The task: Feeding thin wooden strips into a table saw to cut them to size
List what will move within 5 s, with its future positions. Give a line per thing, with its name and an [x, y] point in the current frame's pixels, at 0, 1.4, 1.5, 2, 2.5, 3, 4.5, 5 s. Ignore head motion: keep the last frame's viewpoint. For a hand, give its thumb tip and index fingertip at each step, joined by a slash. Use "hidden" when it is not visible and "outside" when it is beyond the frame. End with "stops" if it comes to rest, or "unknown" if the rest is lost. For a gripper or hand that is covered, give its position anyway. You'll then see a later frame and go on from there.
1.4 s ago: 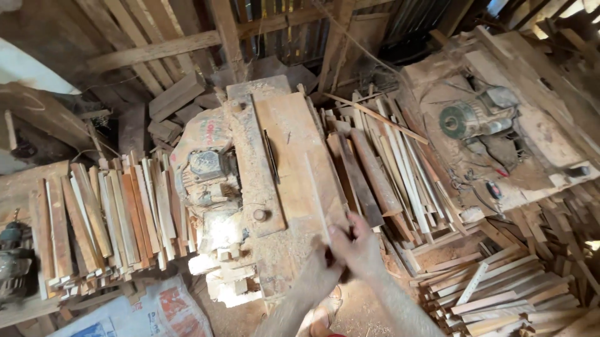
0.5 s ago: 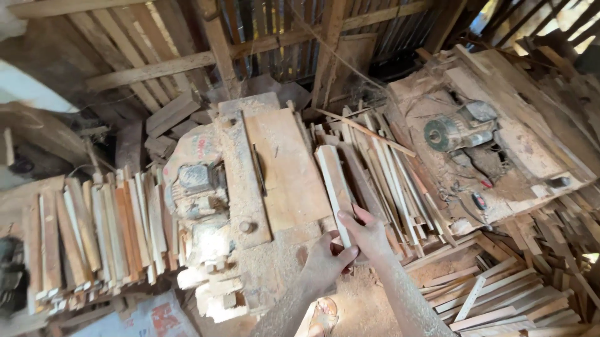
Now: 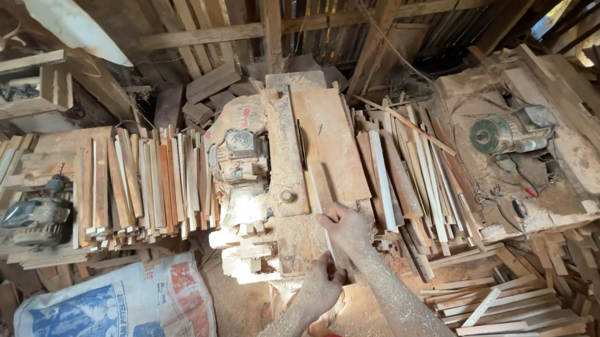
brown wooden strip: [327, 213] [307, 175] [306, 174] [305, 162] [305, 154] [302, 146] [312, 201] [334, 215]
left hand: [340, 270]/[336, 269] [315, 241]/[314, 220] [312, 236]/[314, 218] [311, 225]/[311, 204] [314, 224]/[311, 200] [314, 212]/[308, 189] [321, 254]/[315, 251] [321, 232]/[315, 241]
right hand: [316, 214]/[327, 215] [302, 184]/[315, 196] [302, 182]/[314, 193] [299, 168]/[313, 179] [315, 179]/[315, 175] [312, 167]/[314, 165] [320, 224]/[321, 218] [323, 225]/[327, 198]

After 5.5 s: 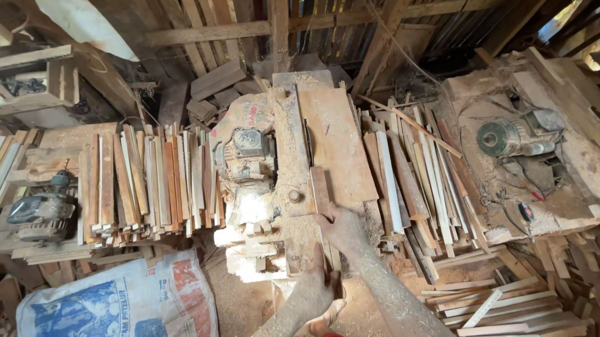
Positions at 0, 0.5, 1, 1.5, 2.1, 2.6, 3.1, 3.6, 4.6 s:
brown wooden strip: [324, 217] [320, 201] [319, 184] [315, 170] [311, 155] [309, 134] [305, 116] [321, 208] [348, 241]
left hand: [335, 273]/[317, 246] [336, 289]/[324, 239] [324, 273]/[323, 224] [316, 244]/[320, 210] [322, 222]/[315, 194] [314, 188]/[311, 186] [309, 169]/[309, 162] [334, 277]/[324, 268] [358, 298]/[362, 295]
right hand: [316, 214]/[325, 213] [313, 198]/[324, 210] [313, 186]/[321, 190] [311, 173]/[319, 182] [323, 186]/[324, 183] [319, 153]/[319, 150] [317, 133]/[316, 130] [336, 240]/[335, 233] [347, 262]/[361, 273]

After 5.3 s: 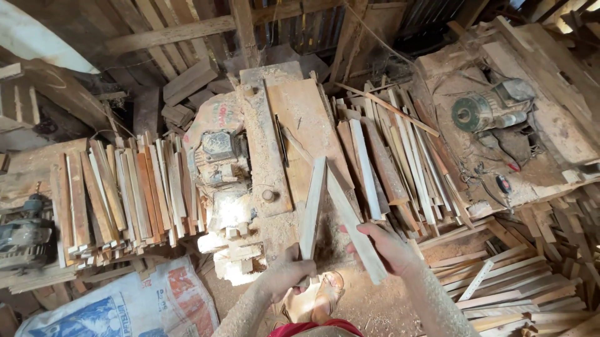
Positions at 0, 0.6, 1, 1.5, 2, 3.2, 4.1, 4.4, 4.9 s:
brown wooden strip: [313, 211] [316, 200] [347, 226] [344, 206] [320, 205] [354, 214] [354, 173] [348, 149] [348, 149]
flat white wooden slat: hidden hidden hidden hidden hidden hidden [390, 160] [378, 166] [389, 161]
thin wood sliver: [298, 147] [298, 147] [298, 147] [298, 147] [321, 133] hidden hidden hidden hidden
left hand: [313, 273]/[308, 266] [326, 241]/[315, 247] [349, 252]/[353, 260] [349, 238]/[348, 229] [331, 239]/[327, 244] [362, 237]/[357, 241] [371, 182]/[368, 184] [376, 187]/[358, 179] [368, 185]/[358, 189]
right hand: [360, 226]/[342, 232] [338, 241]/[334, 245] [365, 218]/[346, 233] [356, 208]/[350, 222] [339, 145]/[340, 162] [392, 175]/[393, 169] [397, 197]/[392, 185] [374, 203]/[375, 191] [405, 193]/[398, 189]

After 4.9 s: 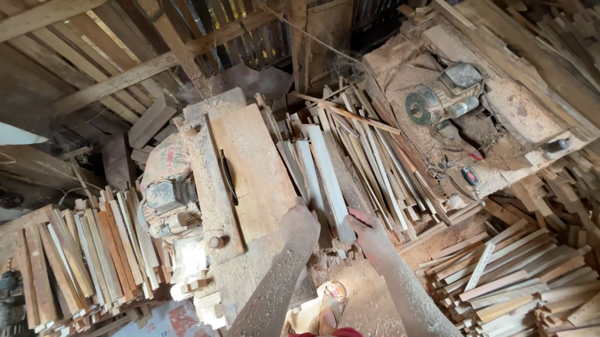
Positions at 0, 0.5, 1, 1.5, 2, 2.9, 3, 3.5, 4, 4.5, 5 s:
flat white wooden slat: [329, 183] [297, 196] [285, 215] [262, 232] [262, 270] [257, 263] [253, 266] [249, 257] [251, 251] [248, 246] [242, 226]
left hand: [315, 211]/[307, 215] [303, 204]/[305, 203] [278, 192]/[281, 192] [249, 218]/[255, 212] [269, 308]/[272, 315] [271, 318]/[279, 318] [272, 313]/[276, 325] [281, 327]/[259, 291] [280, 319]/[260, 287] [275, 315]/[258, 281] [263, 289]/[255, 259]
right hand: [349, 216]/[345, 211] [321, 247]/[330, 224] [309, 279]/[320, 276] [282, 298]/[294, 285] [269, 273]/[283, 279] [248, 248]/[261, 233] [247, 253]/[253, 241] [243, 248]/[251, 239] [245, 241]/[252, 235] [241, 237]/[248, 230] [240, 227]/[246, 227]

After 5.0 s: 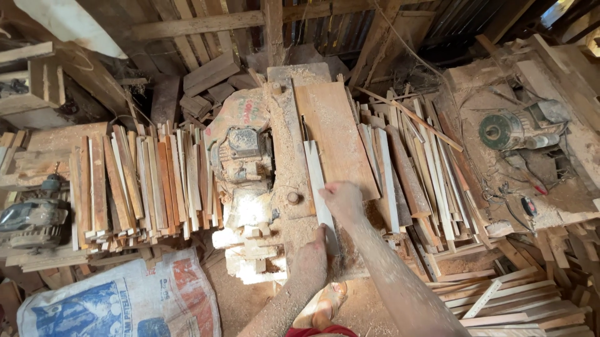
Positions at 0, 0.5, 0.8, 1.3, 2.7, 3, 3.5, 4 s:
flat white wooden slat: [320, 192] [313, 165] [311, 158] [344, 238] [318, 193] [314, 174] [310, 155] [355, 197]
left hand: [324, 256]/[322, 226] [325, 232]/[318, 202] [322, 221]/[316, 198] [331, 245]/[332, 265] [333, 266]/[323, 225] [323, 245]/[321, 212] [320, 215]/[313, 190] [359, 261]/[354, 234]
right hand: [320, 191]/[325, 193] [317, 187]/[322, 188] [318, 182]/[323, 188] [338, 225]/[336, 207] [319, 198]/[321, 210] [318, 198]/[322, 197] [316, 179]/[318, 183] [360, 226]/[364, 240]

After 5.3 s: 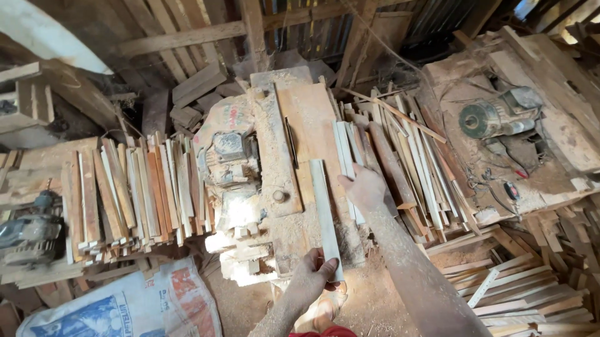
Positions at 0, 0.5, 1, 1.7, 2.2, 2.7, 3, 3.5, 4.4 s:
pale wooden slat: [324, 218] [310, 217] [307, 202] [295, 157] [317, 238] [319, 216] [312, 217] [309, 208] [295, 155]
left hand: [334, 262]/[334, 259] [330, 282]/[308, 247] [316, 274]/[311, 235] [310, 215]/[301, 195] [322, 267]/[322, 282] [320, 258]/[314, 239] [335, 282]/[309, 241] [319, 279]/[311, 234] [312, 215]/[299, 191]
right hand: [338, 176]/[349, 168] [306, 203]/[310, 214] [302, 189]/[306, 199] [299, 176]/[303, 176] [328, 242]/[315, 225] [311, 198]/[313, 197] [305, 204]/[309, 199] [303, 193]/[307, 201] [298, 175]/[299, 177]

